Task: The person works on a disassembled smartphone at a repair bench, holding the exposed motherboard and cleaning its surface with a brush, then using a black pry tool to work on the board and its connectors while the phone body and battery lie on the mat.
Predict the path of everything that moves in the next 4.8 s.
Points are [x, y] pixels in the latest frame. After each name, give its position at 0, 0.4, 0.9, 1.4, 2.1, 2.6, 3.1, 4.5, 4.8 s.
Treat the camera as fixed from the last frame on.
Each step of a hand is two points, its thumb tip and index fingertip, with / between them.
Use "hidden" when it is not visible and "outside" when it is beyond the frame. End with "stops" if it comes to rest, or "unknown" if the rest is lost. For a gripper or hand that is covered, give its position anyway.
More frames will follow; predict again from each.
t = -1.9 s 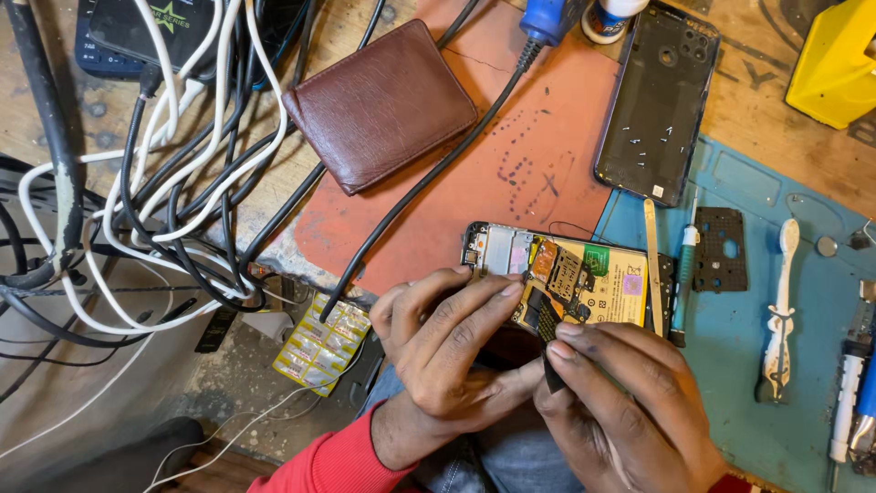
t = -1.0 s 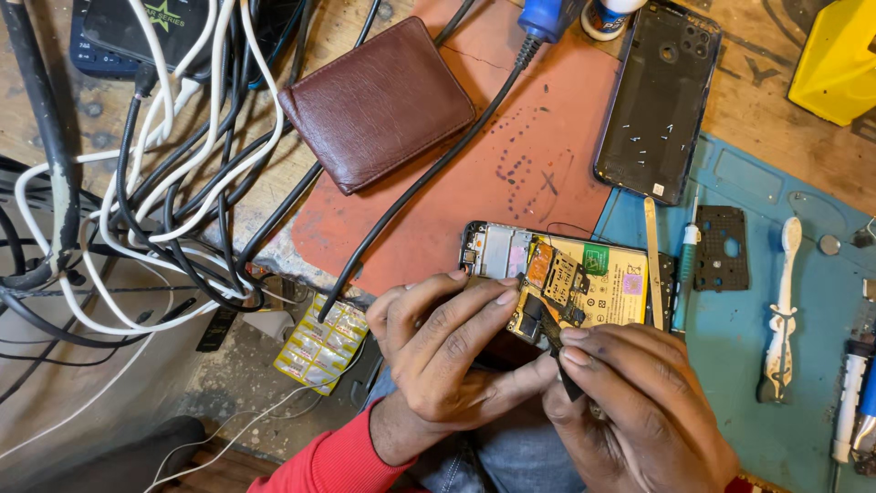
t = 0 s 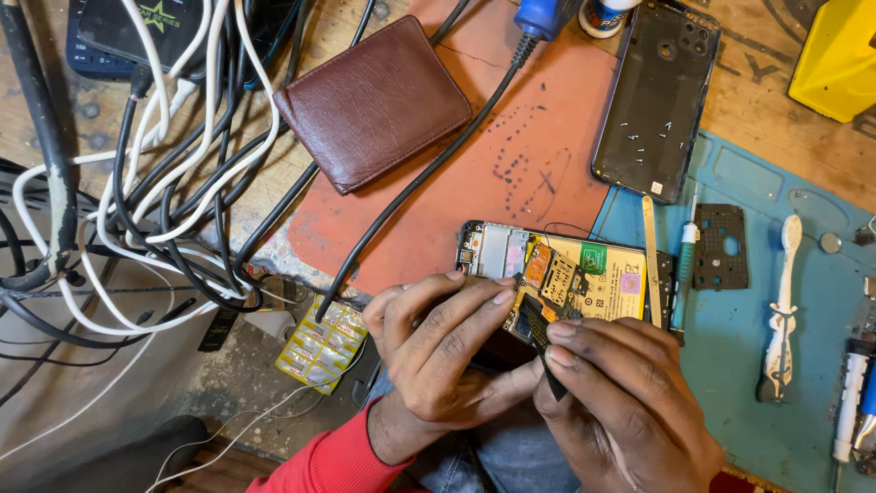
smartphone motherboard: [542, 292] [541, 292] [542, 293] [543, 293] [543, 295] [542, 296] [541, 295] [536, 316] [531, 315]
black pry tool: [545, 351] [541, 351] [547, 353] [569, 356] [566, 360] [558, 364] [559, 359] [590, 289] [579, 286]
right hand: [543, 364]/[563, 347] [534, 373]/[559, 354] [546, 373]/[571, 348] [550, 344]/[578, 324] [544, 351]/[573, 327] [538, 353]/[565, 331] [539, 347]/[567, 325] [600, 306]/[630, 284] [591, 300]/[621, 274]

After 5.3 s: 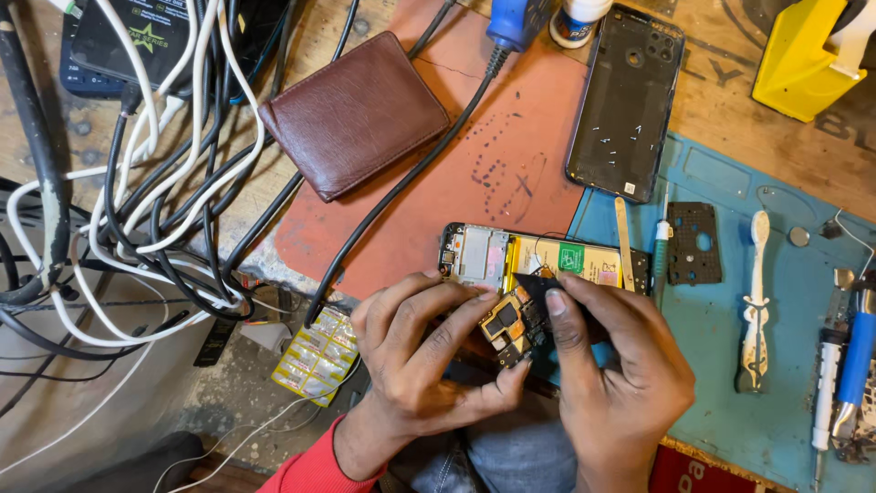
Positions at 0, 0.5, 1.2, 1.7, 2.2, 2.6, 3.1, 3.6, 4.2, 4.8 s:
black pry tool: [542, 290] [538, 289] [538, 288] [535, 289] [594, 269] [594, 283] [555, 287] [556, 279] [561, 270] [552, 280]
right hand: [558, 295]/[576, 276] [552, 301]/[570, 280] [556, 298]/[572, 280] [554, 294]/[571, 275] [588, 300]/[639, 283] [591, 303]/[631, 283] [575, 299]/[597, 285] [568, 295]/[593, 278] [568, 290]/[598, 268] [577, 302]/[601, 282]

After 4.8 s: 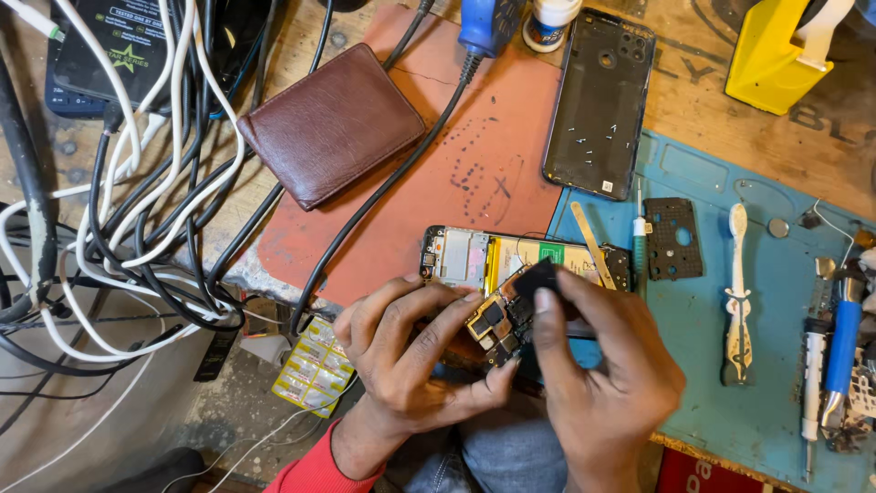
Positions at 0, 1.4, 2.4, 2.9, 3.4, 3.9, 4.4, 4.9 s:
black pry tool: [538, 281] [695, 300] [695, 300] [695, 300] [695, 300] [695, 300] [695, 300] [606, 336]
white toothbrush: [738, 293] [578, 356] [619, 324] [596, 351] [717, 319] [762, 310] [777, 321] [777, 321]
right hand: [564, 301]/[586, 280] [586, 358]/[593, 328] [598, 338]/[616, 313] [580, 355]/[601, 328] [702, 335]/[722, 314] [752, 343]/[792, 319] [692, 319]/[730, 297] [611, 344]/[644, 307]

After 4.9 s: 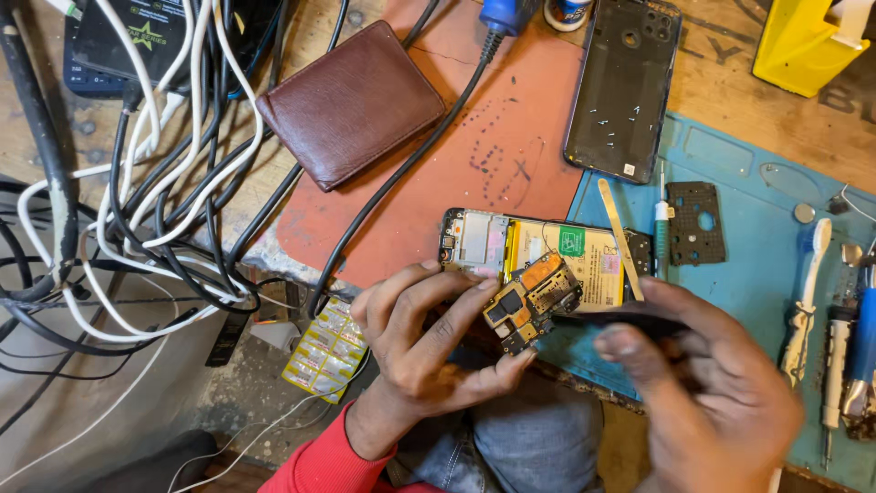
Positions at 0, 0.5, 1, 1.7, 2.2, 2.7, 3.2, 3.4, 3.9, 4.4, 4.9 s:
smartphone motherboard: [531, 303] [524, 311] [524, 312] [526, 316] stops
black pry tool: [623, 322] [546, 305] [546, 302] [544, 309] [549, 314] [542, 310] [529, 310] [527, 312] [527, 311] [523, 312] [538, 317]
right hand: [627, 331]/[662, 293] [539, 315]/[567, 270] [540, 309]/[565, 255] [542, 316]/[558, 267] [543, 316]/[558, 275] [542, 311]/[559, 277] [540, 310]/[557, 289] [541, 315]/[558, 294] [544, 312]/[562, 291] stops

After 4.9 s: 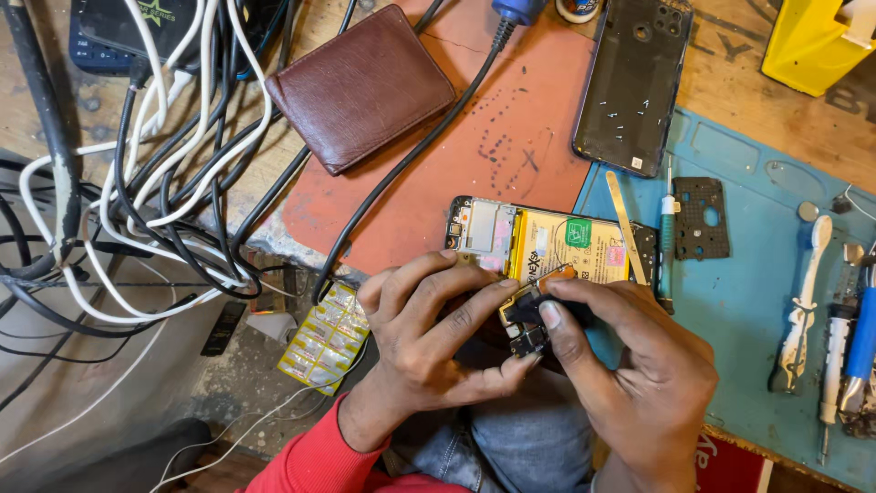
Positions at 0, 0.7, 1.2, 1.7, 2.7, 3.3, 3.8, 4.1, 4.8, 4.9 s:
smartphone motherboard: [532, 312] [529, 318] [528, 317] [528, 320] [529, 328] [528, 311] [521, 285] [521, 289] [527, 292] [528, 292]
black pry tool: [541, 308] [547, 306] [554, 301] [547, 306] [536, 308] [582, 283] [586, 272] [570, 285] stops
left hand: [528, 343]/[506, 281] [530, 346]/[508, 281] [527, 347]/[506, 283] [529, 347]/[509, 284] [523, 356]/[510, 291] [498, 341]/[503, 257] [485, 292]/[495, 242] [502, 292]/[498, 246] [515, 291]/[514, 253] [516, 292]/[515, 254]
right hand: [549, 307]/[564, 278] [549, 302]/[567, 273] [547, 306]/[563, 275] [544, 306]/[557, 271] [543, 312]/[547, 270] [585, 300]/[627, 248] [594, 284]/[626, 264] [580, 294]/[606, 281] [567, 292]/[596, 260] [566, 291]/[591, 260]

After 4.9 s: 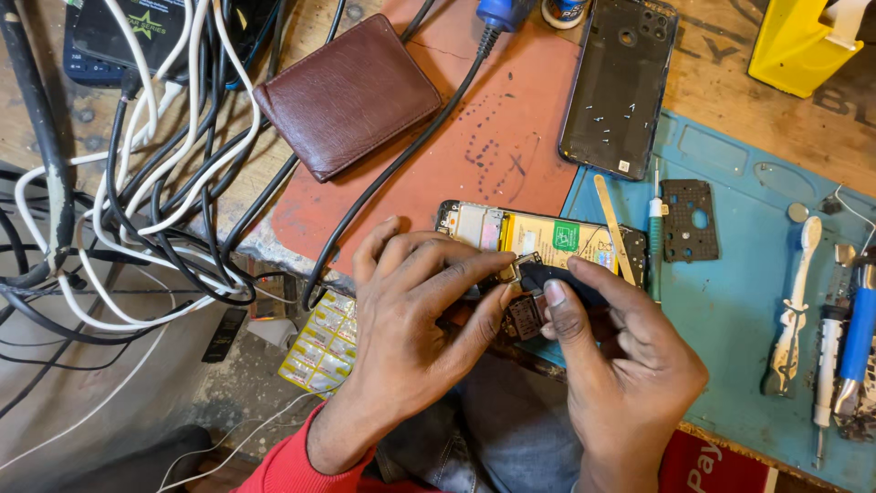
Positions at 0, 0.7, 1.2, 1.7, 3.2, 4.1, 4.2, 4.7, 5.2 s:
black pry tool: [565, 282] [546, 282] [554, 282] [566, 289] [663, 310] stops
white toothbrush: [795, 305] [795, 305] [795, 305] [795, 305] [795, 305] [600, 342] [630, 302] [638, 304] [621, 346]
left hand: [507, 296]/[505, 258] [507, 294]/[505, 259] [508, 295]/[506, 257] [507, 294]/[506, 259] [502, 296]/[501, 253] [499, 294]/[497, 238] stops
right hand: [557, 294]/[583, 263] [567, 297]/[580, 275] [564, 290]/[579, 268] [569, 290]/[584, 268] [695, 312]/[727, 298] [632, 358]/[640, 328] [642, 339]/[652, 307] [653, 331]/[666, 303] [660, 346]/[639, 321]

